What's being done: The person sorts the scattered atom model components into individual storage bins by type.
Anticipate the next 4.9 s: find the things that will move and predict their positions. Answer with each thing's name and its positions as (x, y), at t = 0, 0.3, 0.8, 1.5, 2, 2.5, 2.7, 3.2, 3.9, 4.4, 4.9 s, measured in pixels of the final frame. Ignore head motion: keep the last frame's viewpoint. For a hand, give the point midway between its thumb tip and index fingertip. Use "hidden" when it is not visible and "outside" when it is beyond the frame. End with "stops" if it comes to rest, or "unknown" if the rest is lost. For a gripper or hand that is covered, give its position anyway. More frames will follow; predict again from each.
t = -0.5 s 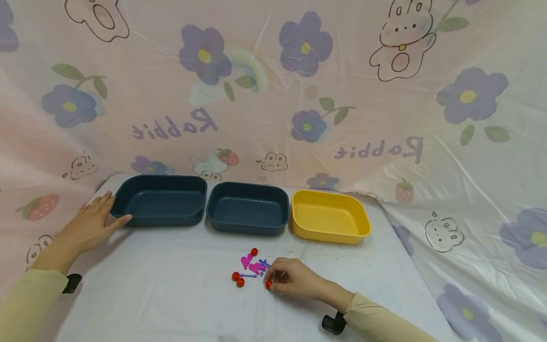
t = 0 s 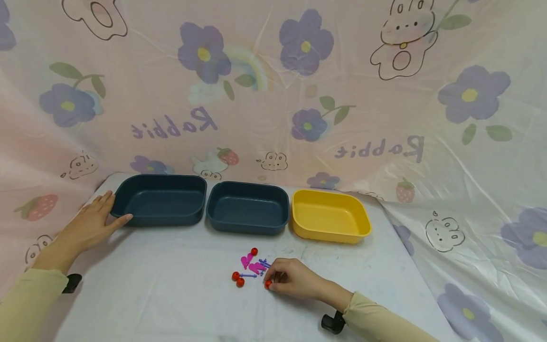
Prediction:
red atom ball: (269, 284) (269, 284) (264, 265) (230, 216) (205, 198) (193, 196) (192, 195) (191, 207) stops
right hand: (269, 288) (269, 287) (265, 266) (230, 218) (204, 199) (191, 196) (190, 195) (189, 194) (195, 196) (219, 206) (245, 227)

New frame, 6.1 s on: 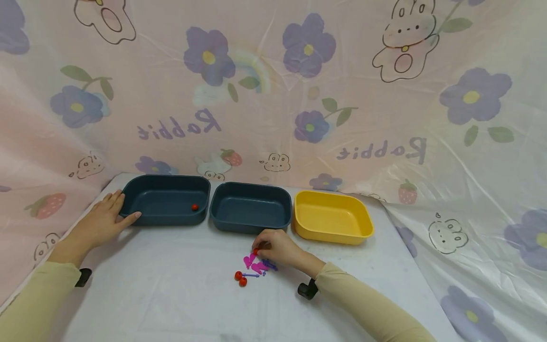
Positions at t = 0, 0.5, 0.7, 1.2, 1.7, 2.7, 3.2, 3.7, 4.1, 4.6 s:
red atom ball: (256, 252) (256, 252) (255, 251) (248, 238) (238, 223) (200, 195) (189, 195) (186, 197) (179, 213) hidden
right hand: (256, 253) (256, 253) (255, 251) (249, 240) (241, 223) (200, 196) (189, 194) (184, 196) (185, 195) (190, 197)

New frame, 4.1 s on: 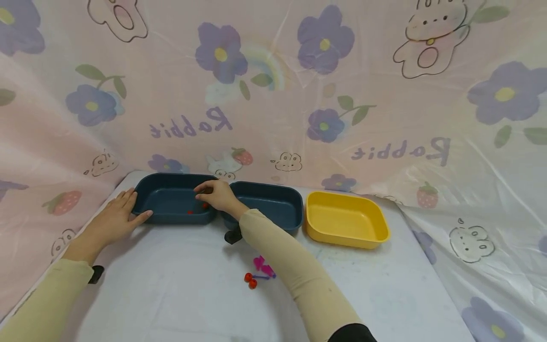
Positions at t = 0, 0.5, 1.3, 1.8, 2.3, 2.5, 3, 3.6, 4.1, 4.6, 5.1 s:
red atom ball: (252, 284) (252, 284) (252, 284) (252, 284) (253, 285) (253, 285) (254, 286) (256, 287) (256, 286) (253, 274) (242, 246)
right hand: (196, 195) (201, 196) (242, 219) (251, 261) (255, 288) (254, 289) (255, 292) (256, 293) (256, 292) (253, 278) (243, 249)

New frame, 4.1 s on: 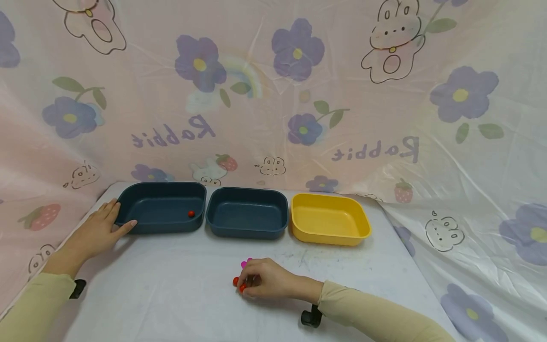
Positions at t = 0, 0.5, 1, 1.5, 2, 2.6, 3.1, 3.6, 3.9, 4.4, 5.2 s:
red atom ball: (243, 288) (239, 276) (227, 248) (214, 221) (197, 205) (187, 196) (187, 192) (193, 205) stops
right hand: (242, 293) (239, 280) (228, 252) (214, 224) (196, 206) (186, 197) (186, 193) (185, 194) (185, 199) (194, 213) (224, 253)

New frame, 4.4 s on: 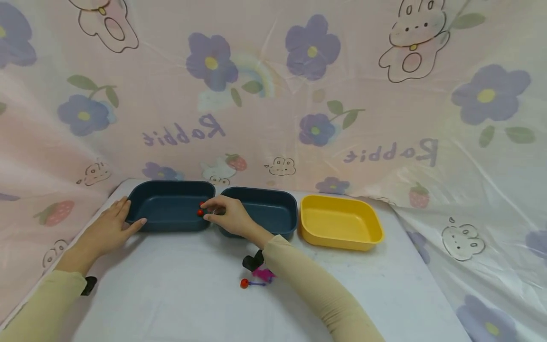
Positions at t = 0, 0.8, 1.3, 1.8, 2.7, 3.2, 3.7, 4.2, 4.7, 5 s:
red atom ball: (244, 283) (244, 283) (244, 283) (244, 284) (245, 282) (241, 277) (238, 252) (231, 228) (213, 210) (202, 203)
right hand: (203, 214) (233, 255) (241, 284) (245, 289) (244, 289) (241, 280) (239, 255) (231, 230) (213, 212) (202, 204)

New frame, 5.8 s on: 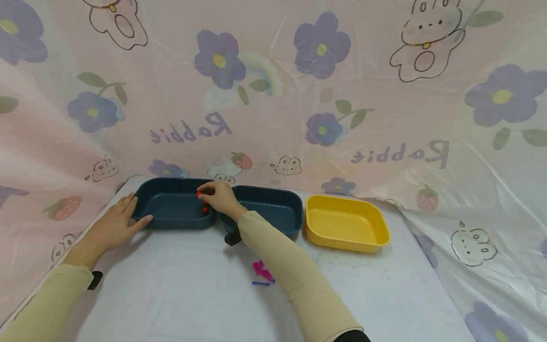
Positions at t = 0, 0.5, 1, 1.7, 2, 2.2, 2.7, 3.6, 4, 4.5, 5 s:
red atom ball: (200, 195) (200, 207) (200, 207) hidden hidden hidden hidden hidden hidden hidden hidden
right hand: (198, 194) (197, 194) (198, 194) (215, 197) (235, 198) (250, 202) (275, 231) (282, 271) stops

